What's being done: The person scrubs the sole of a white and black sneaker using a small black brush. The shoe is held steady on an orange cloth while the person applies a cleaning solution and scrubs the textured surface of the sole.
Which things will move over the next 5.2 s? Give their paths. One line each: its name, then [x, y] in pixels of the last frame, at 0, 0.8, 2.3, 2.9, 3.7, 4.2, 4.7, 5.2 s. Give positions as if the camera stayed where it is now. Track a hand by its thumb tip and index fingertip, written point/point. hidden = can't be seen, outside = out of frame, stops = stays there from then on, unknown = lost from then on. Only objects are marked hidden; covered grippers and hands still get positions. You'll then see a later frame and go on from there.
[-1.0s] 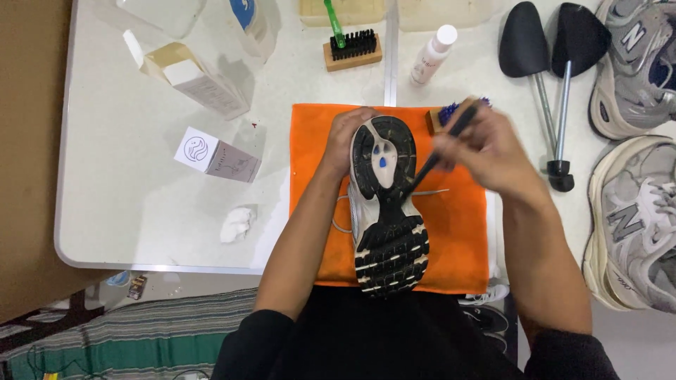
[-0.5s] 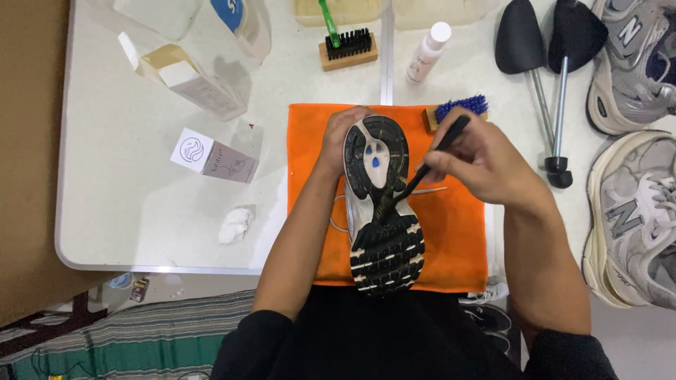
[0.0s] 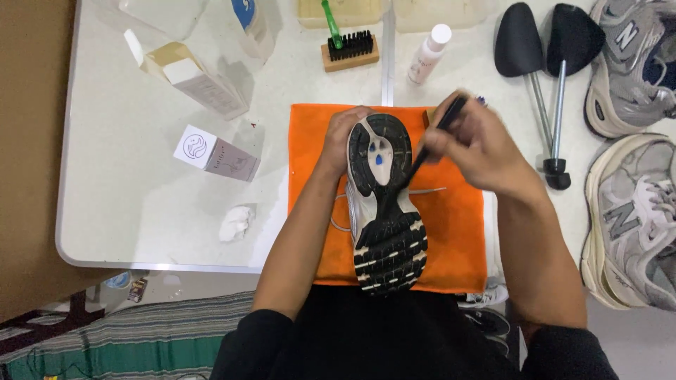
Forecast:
small black long-handled brush: [423, 155] [410, 129] [372, 107] [379, 106] [449, 110] [434, 131] [468, 155] [468, 157]
right hand: [423, 139]/[429, 126] [410, 110]/[415, 97] [363, 100]/[365, 91] [371, 98]/[375, 89] [480, 88]/[497, 98] [464, 113]/[477, 125] [512, 145]/[522, 160] [502, 143]/[514, 151]

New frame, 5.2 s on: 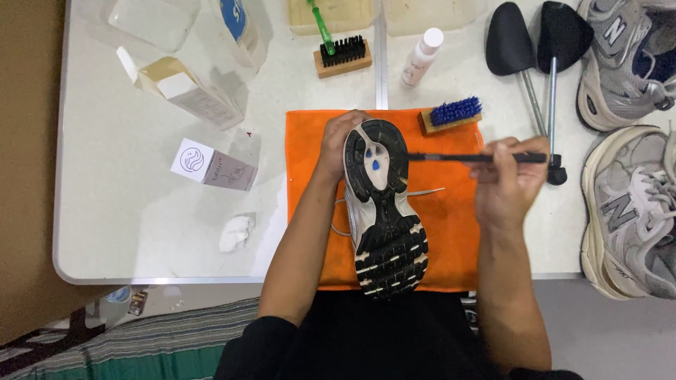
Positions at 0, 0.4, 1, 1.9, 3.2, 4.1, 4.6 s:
small black long-handled brush: [465, 158] [471, 150] [454, 157] [397, 155] [415, 164] [432, 227] [415, 236]
right hand: [497, 143]/[510, 150] [509, 137]/[518, 141] [474, 136]/[500, 102] [391, 140]/[384, 107] [413, 149]/[424, 123] [450, 234]/[449, 241] [425, 258]/[419, 238]

